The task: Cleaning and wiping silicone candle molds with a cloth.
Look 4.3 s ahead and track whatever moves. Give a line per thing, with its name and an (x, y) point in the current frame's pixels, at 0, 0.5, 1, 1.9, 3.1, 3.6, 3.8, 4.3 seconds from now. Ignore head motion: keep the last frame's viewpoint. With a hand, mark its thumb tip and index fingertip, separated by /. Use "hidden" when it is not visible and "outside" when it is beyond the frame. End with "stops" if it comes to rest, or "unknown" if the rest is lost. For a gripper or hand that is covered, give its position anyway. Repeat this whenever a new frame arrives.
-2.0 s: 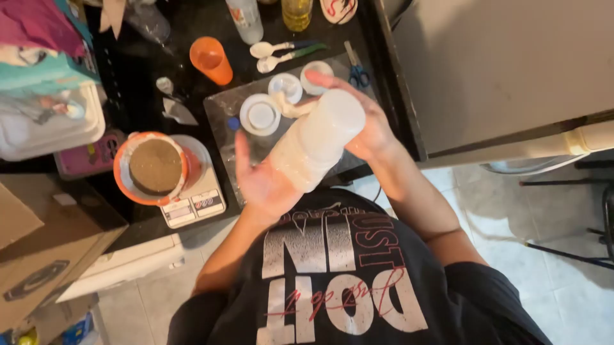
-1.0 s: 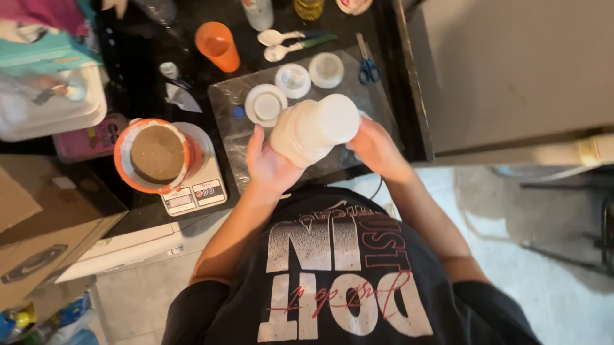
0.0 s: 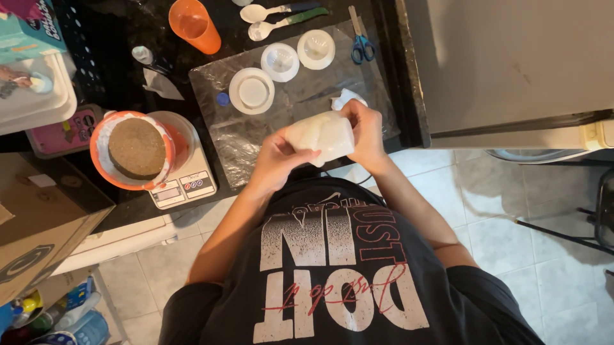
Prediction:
tall translucent silicone mold: (321, 137) (316, 111) (338, 104) (345, 81) (324, 125) stops
wide white silicone mold: (251, 91) (251, 91) (251, 91) (251, 91) (247, 25) (242, 37) (236, 31) (239, 21)
left hand: (319, 155)/(308, 137) (300, 116)/(296, 104) (322, 107)/(317, 92) (270, 143)/(246, 119) (231, 139)/(172, 77) (226, 162)/(159, 108) (221, 158)/(150, 97) (238, 146)/(164, 82)
right hand: (328, 123)/(337, 121) (330, 117)/(343, 113) (354, 103)/(361, 95) (352, 84)/(354, 67) (286, 52)/(300, 27) (284, 66)/(296, 41) (277, 51)/(291, 26) (256, 19)/outside

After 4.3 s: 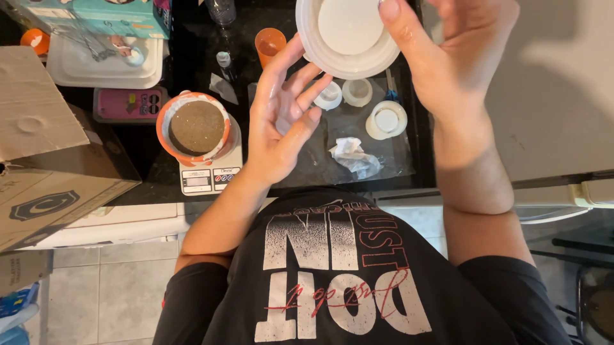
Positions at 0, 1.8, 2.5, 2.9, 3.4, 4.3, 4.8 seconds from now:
wide white silicone mold: (349, 27) outside (339, 82) (343, 94) (333, 95) (322, 93) (322, 98)
left hand: (319, 115)/(298, 46) (363, 37)/outside (307, 53)/(350, 53) (320, 67)/(355, 67) (313, 66)/(345, 62) (308, 70)/(330, 67) (309, 78)/(330, 72)
right hand: (385, 12)/outside outside (344, 133)/(342, 79) (346, 142)/(336, 92) (360, 130)/(360, 83) (329, 123)/(330, 108) (335, 131)/(333, 109)

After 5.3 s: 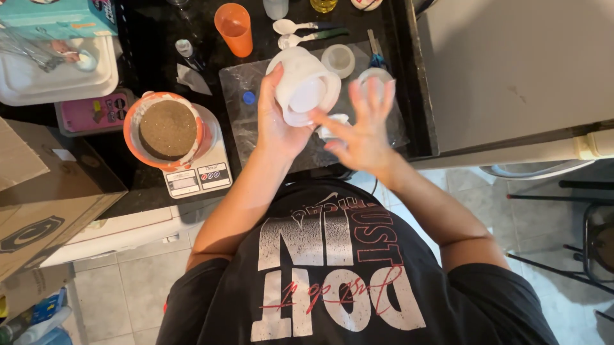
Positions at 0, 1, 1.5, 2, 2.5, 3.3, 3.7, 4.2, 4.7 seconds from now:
wide white silicone mold: (303, 86) (327, 77) (300, 91) (318, 80) (322, 89) (327, 88) (331, 93) (334, 95) (339, 96)
left hand: (276, 72)/(302, 62) (284, 82)/(313, 75) (272, 84)/(284, 76) (294, 126)/(303, 67) (294, 131)/(308, 74) (290, 129)/(310, 71) (269, 122)/(314, 69) (274, 121)/(320, 72) (311, 166)/(323, 90)
right hand: (323, 141)/(313, 109) (329, 115)/(330, 102) (310, 110)/(312, 112) (326, 92)/(322, 84) (330, 98)/(320, 114) (335, 101)/(329, 102) (339, 114)/(330, 129) (342, 114)/(332, 121) (358, 117)/(341, 103)

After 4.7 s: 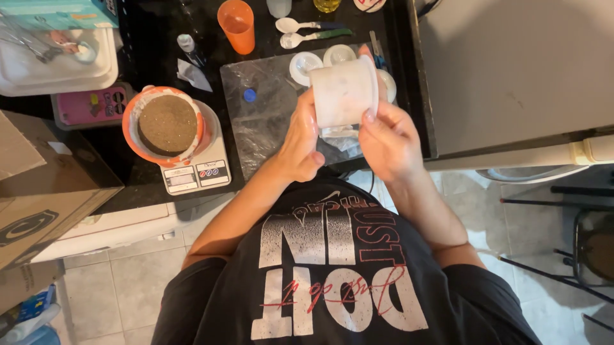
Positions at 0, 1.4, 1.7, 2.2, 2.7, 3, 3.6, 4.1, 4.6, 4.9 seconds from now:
wide white silicone mold: (344, 92) (333, 91) (333, 85) (320, 90) (307, 80) (292, 89) (296, 76) (306, 59) (296, 64) (290, 65)
crumpled white wiping cloth: (338, 135) (338, 135) (338, 135) (338, 135) (338, 135) (338, 135) (365, 114) (303, 113) (327, 84) (349, 116)
left hand: (314, 163)/(327, 86) (268, 103)/(318, 71) (278, 122)/(316, 69) (230, 95)/(304, 72) (229, 89)/(292, 64) (220, 94)/(278, 72) (218, 103)/(276, 71) (197, 116)/(274, 63) (202, 137)/(274, 66) (193, 119)/(263, 64)
right hand: (363, 114)/(346, 99) (332, 118)/(333, 105) (331, 123)/(331, 115) (320, 125)/(330, 103) (351, 123)/(355, 94) (347, 157)/(343, 133) (364, 118)/(372, 120) (311, 118)/(298, 105) (324, 87)/(295, 65) (366, 121)/(343, 109)

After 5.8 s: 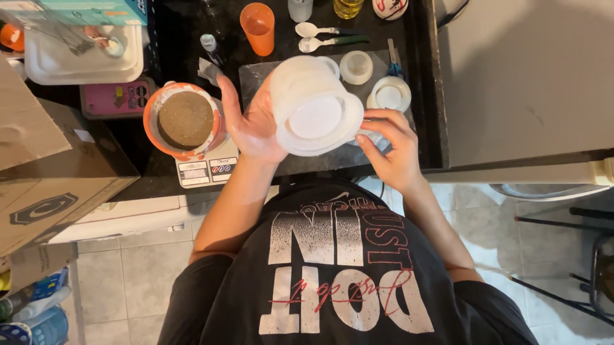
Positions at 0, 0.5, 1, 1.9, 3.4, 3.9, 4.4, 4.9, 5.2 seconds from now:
wide white silicone mold: (314, 106) (322, 50) (331, 52) outside (298, 14) outside (285, 13) (289, 21) (287, 26)
left hand: (215, 82)/(288, 64) (186, 31)/outside (189, 21)/(298, 16) outside (169, 42)/outside (163, 29)/outside (136, 17)/outside (150, 27)/outside (158, 34)/outside
right hand: (357, 134)/(358, 125) (369, 139)/(392, 99) (331, 104)/(354, 67) (303, 53)/(340, 3) (266, 85)/(287, 51) (263, 60)/(272, 15) (276, 72)/(281, 48) (282, 75)/(289, 55) (273, 94)/(273, 64)

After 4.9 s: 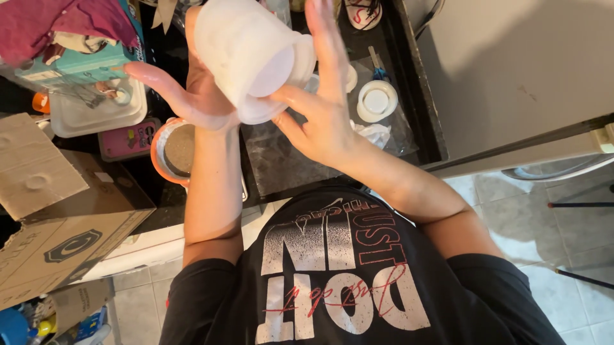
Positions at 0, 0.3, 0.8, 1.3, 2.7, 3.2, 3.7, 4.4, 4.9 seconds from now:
wide white silicone mold: (253, 58) (254, 62) (277, 44) (257, 51) (273, 53) (276, 46) (284, 46) (268, 72) (271, 65)
left hand: (135, 87)/(214, 23) (145, 90)/(212, 25) (191, 97)/(253, 26) (141, 73)/(224, 19) (139, 76)/(246, 24) (193, 92)/(252, 32) (218, 101)/(262, 23) (155, 95)/(245, 33) (147, 106)/(230, 29)
right hand: (260, 104)/(262, 86) (254, 122)/(248, 96) (258, 107)/(264, 47) (280, 78)/(284, 49) (285, 100)/(291, 80) (296, 101)/(289, 84) (312, 95)/(300, 72) (276, 94)/(277, 67) (284, 89)/(286, 68)

